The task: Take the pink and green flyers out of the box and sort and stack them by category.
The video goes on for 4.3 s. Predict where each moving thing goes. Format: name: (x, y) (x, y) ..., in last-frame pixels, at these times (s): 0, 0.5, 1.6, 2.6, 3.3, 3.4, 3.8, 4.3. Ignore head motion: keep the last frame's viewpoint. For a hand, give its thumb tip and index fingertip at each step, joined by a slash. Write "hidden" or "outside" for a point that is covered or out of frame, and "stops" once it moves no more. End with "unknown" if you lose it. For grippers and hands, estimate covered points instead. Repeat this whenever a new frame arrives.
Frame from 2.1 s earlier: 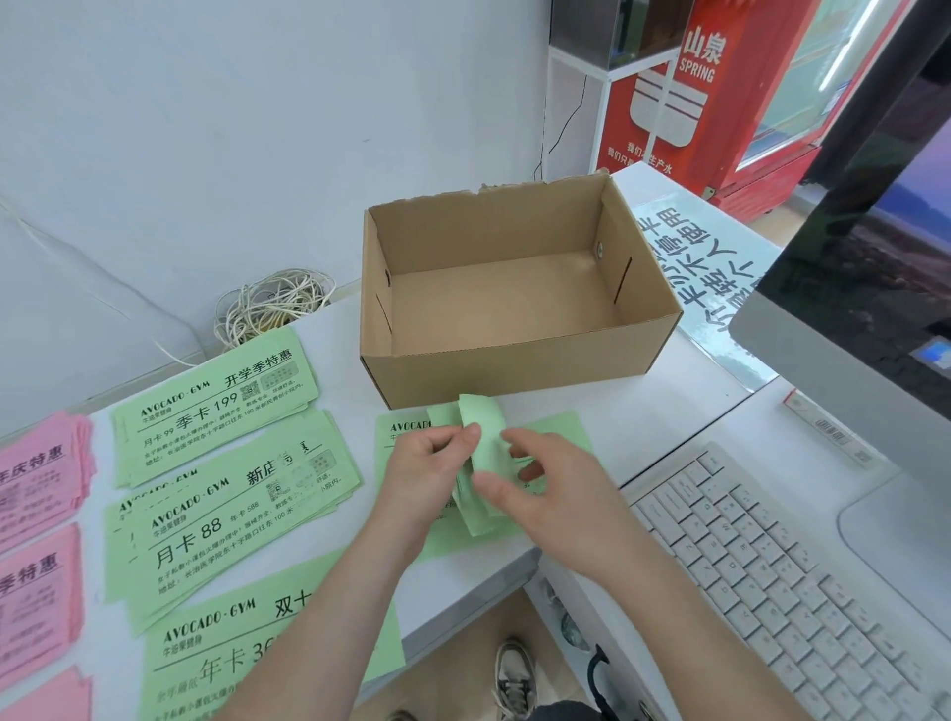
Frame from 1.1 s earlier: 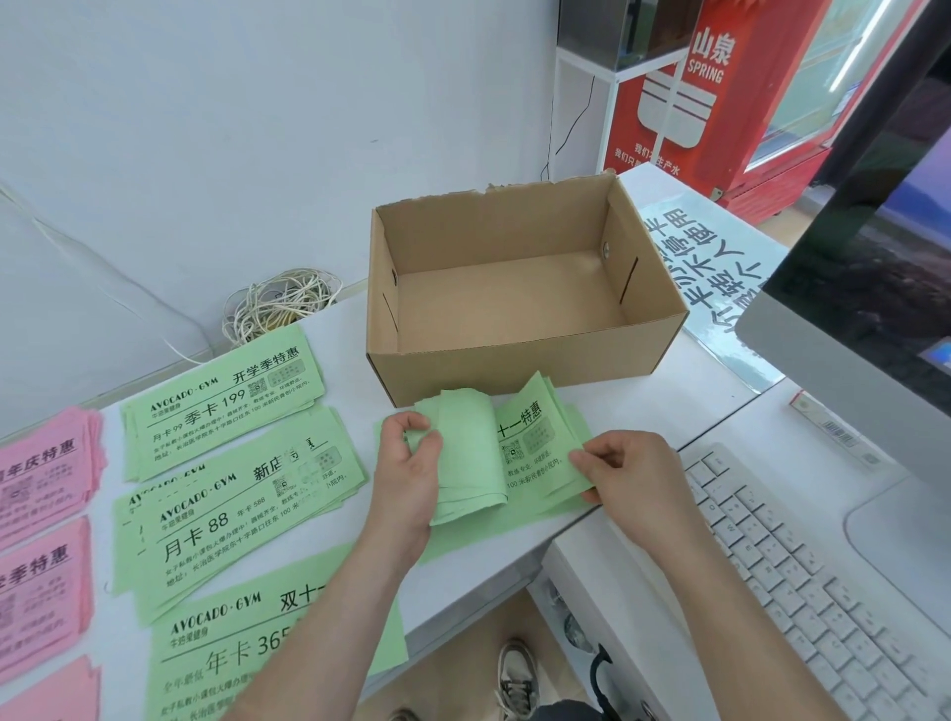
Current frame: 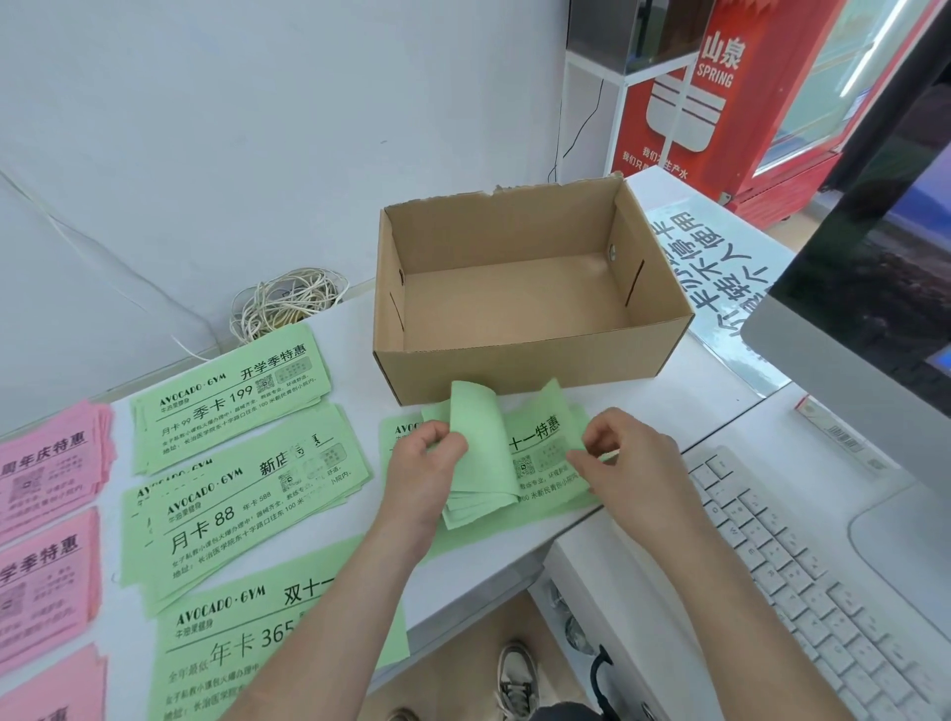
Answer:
green 365 flyer bundle: (493, 470) (499, 467) (504, 467) (517, 455) (521, 482) (520, 483) (520, 426) (301, 492)
left hand: (469, 445)/(459, 457) (466, 440)/(463, 450) (526, 439)/(520, 438) (551, 453)/(523, 378) (523, 556)/(524, 467) (508, 552)/(522, 464) (460, 486)/(501, 425) (123, 616)/(216, 501)
right hand: (569, 445)/(582, 449) (580, 448)/(573, 441) (559, 454)/(551, 413) (608, 390)/(602, 428) (575, 425)/(584, 407) (565, 427)/(573, 416) (591, 340)/(583, 358) (479, 414)/(405, 450)

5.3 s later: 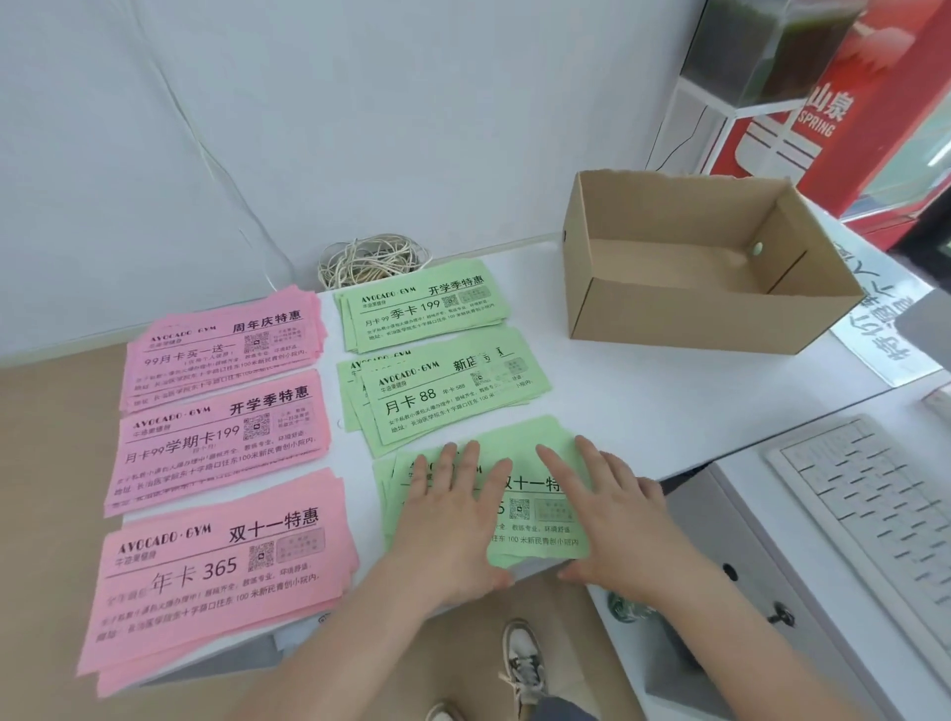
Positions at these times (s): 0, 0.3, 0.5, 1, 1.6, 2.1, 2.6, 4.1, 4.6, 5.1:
green 365 flyer bundle: (498, 495) (498, 491) (501, 490) (505, 489) (520, 464) (520, 464) (520, 464) (519, 500) (532, 508) (524, 432)
open cardboard box: (701, 268) (701, 268) (701, 268) (701, 268) (701, 268) (703, 260) (725, 256) (729, 263) stops
left hand: (523, 565)/(505, 446) (508, 554)/(487, 432) (503, 545)/(481, 423) (498, 547)/(466, 437) (594, 292)/(591, 269) (611, 300)/(604, 304) (675, 331)/(676, 312) (484, 554)/(499, 456) (519, 550)/(461, 441) (445, 461)/(440, 415)
right hand: (551, 565)/(543, 438) (574, 557)/(539, 423) (569, 539)/(530, 406) (598, 470)/(604, 434) (695, 322)/(703, 267) (744, 316)/(741, 303) (704, 324)/(695, 307) (599, 462)/(608, 421) (597, 481)/(583, 454) (587, 405)/(586, 393)

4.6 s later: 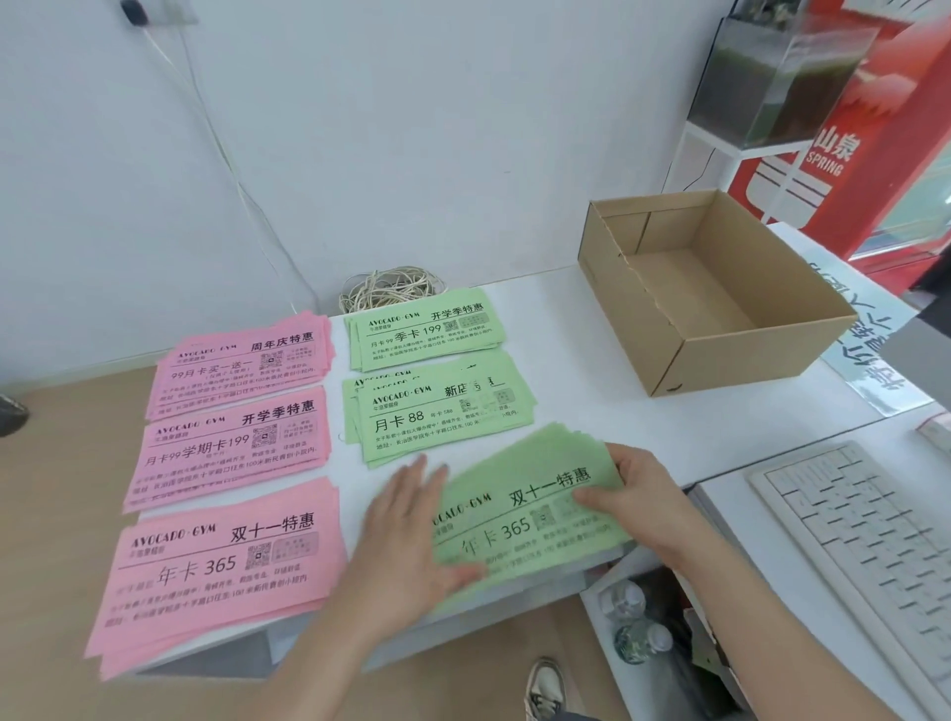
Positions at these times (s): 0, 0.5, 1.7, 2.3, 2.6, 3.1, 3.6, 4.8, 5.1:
green 365 flyer bundle: (508, 516) (503, 445) (487, 462) (481, 464) (482, 467) (484, 491) (484, 497) (514, 489) (521, 488)
left hand: (495, 556)/(446, 452) (431, 470)/(425, 425) (434, 496)/(409, 455) (431, 489)/(423, 464) (414, 502)/(410, 467) (422, 522)/(391, 469) (458, 580)/(408, 495) (466, 537)/(441, 489) (277, 556)/(274, 522)
right hand: (574, 495)/(562, 467) (563, 420)/(566, 409) (553, 457)/(570, 383) (570, 459)/(555, 413) (566, 462)/(553, 411) (565, 476)/(554, 432) (527, 528)/(546, 438) (579, 526)/(589, 471) (415, 550)/(417, 498)

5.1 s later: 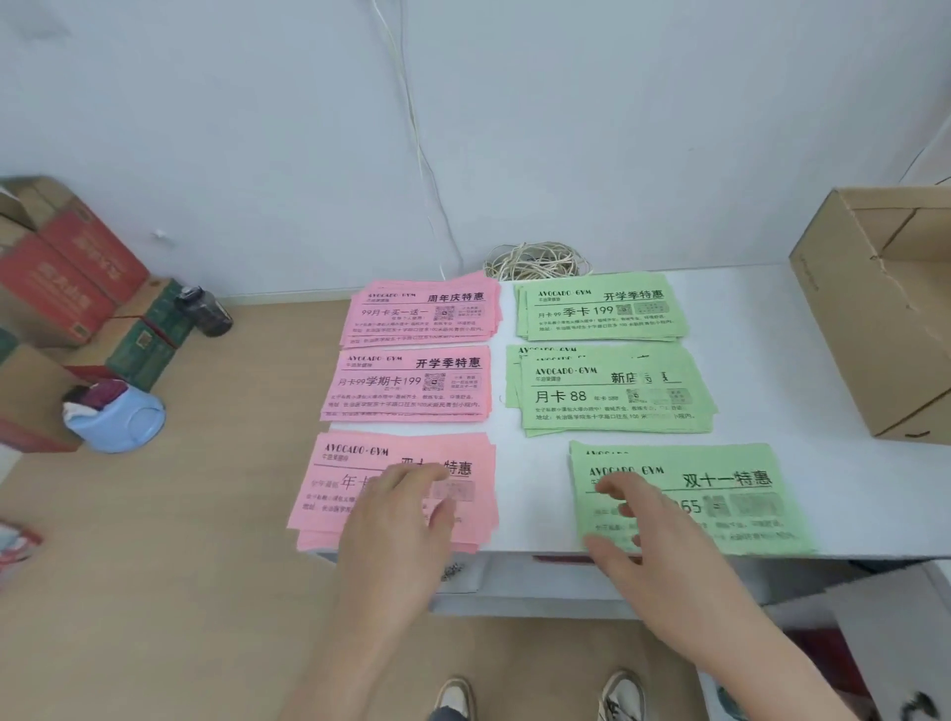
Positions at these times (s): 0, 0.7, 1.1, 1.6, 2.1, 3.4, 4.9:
pink 365 flyer stack: (395, 488) (366, 495) (367, 449) (375, 464) (382, 459) (397, 483) (400, 498)
left hand: (447, 495)/(447, 463) (310, 487)/(307, 468) (297, 448)/(286, 426) (309, 409)/(306, 427) (343, 476)/(327, 443) (329, 492)/(307, 446) (326, 547)/(326, 505)
right hand: (581, 531)/(589, 479) (434, 501)/(455, 452) (443, 445)/(468, 367) (446, 420)/(479, 387) (412, 460)/(450, 422) (468, 493)/(479, 444) (457, 541)/(470, 482)

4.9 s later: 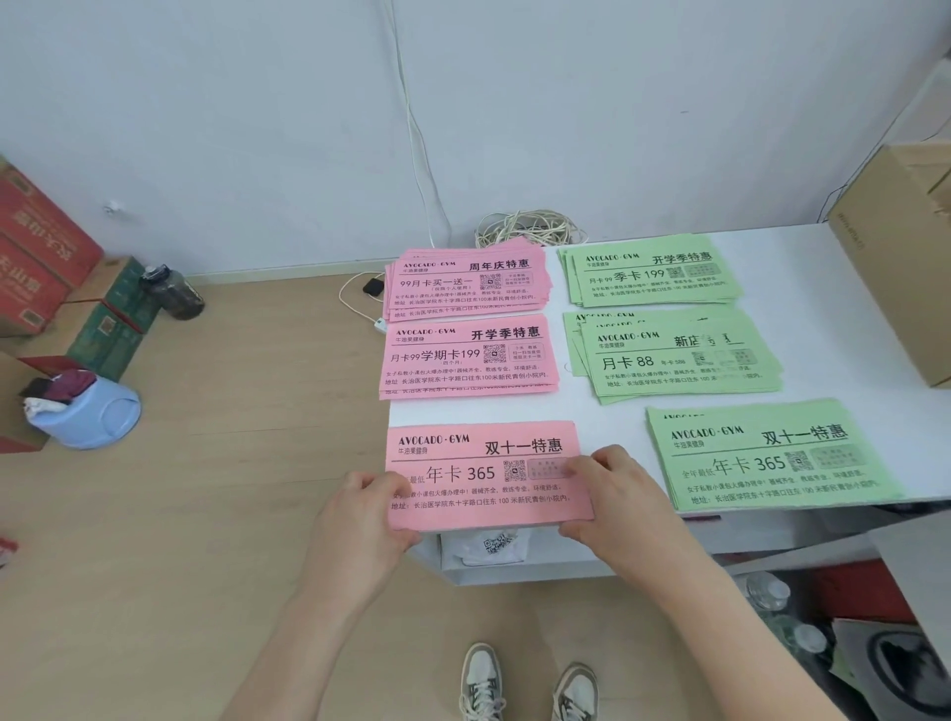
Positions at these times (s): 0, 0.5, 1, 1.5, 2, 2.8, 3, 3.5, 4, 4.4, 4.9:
pink 199 flyer stack: (468, 355) (468, 355) (466, 355) (442, 345) (464, 324) (471, 321) (473, 337) (477, 342) (477, 354) stops
left hand: (417, 530)/(411, 486) (354, 472)/(375, 433) (395, 362)/(372, 350) (370, 363)/(370, 333) (406, 346)/(401, 313) (414, 335)/(410, 306) (414, 357)/(420, 322) (412, 362)/(424, 345) (415, 380)/(405, 341) (419, 392)/(408, 351) (416, 385)/(407, 357)
right hand: (557, 512)/(560, 453) (599, 423)/(594, 398) (543, 362)/(536, 337) (514, 340)/(542, 278) (525, 318)/(557, 245) (529, 329)/(526, 310) (534, 350)/(525, 324) (545, 346)/(535, 333) (557, 361)/(537, 346) (552, 359)/(555, 352) (526, 384)/(543, 328)

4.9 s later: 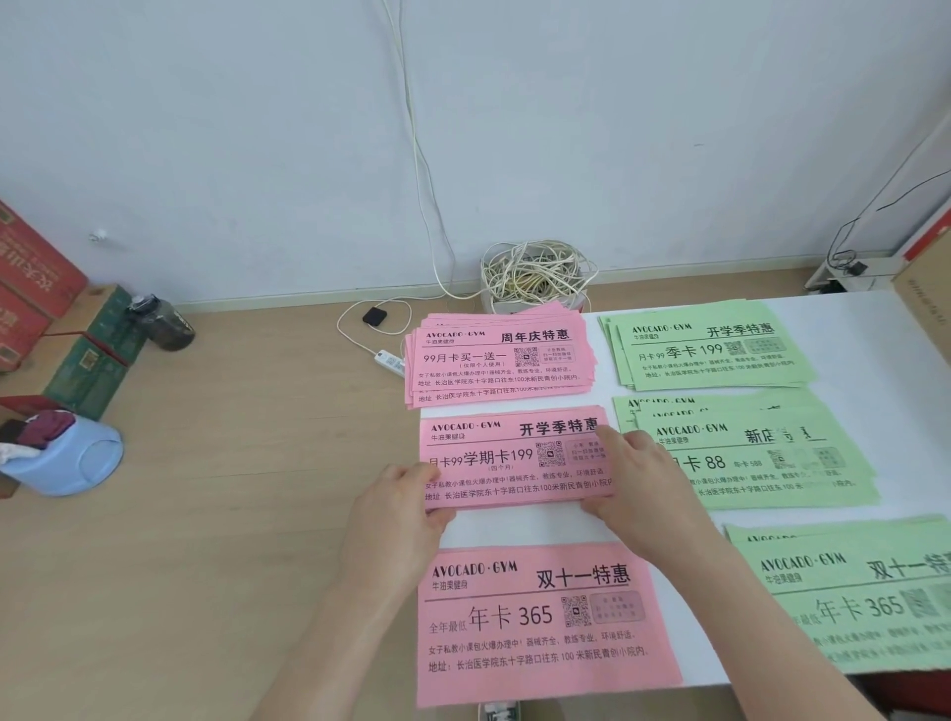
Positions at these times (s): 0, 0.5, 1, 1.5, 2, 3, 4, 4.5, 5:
pink 99 anniversary flyer stack: (499, 355) (499, 355) (480, 356) (487, 314) (504, 318) (503, 335) (510, 335) (512, 346) (503, 347)
left hand: (450, 495)/(438, 457) (387, 430)/(389, 397) (437, 367)/(423, 359) (424, 325)/(412, 290) (442, 343)/(446, 259) (451, 343)/(450, 316) (457, 360)/(454, 333) (448, 362)/(426, 325) (455, 379)/(437, 344)
right hand: (580, 493)/(596, 423) (595, 411)/(604, 370) (563, 362)/(561, 318) (554, 324)/(575, 259) (556, 326)/(562, 265) (569, 288)/(565, 288) (570, 336)/(578, 284) (580, 342)/(566, 320) (568, 343)/(563, 332)

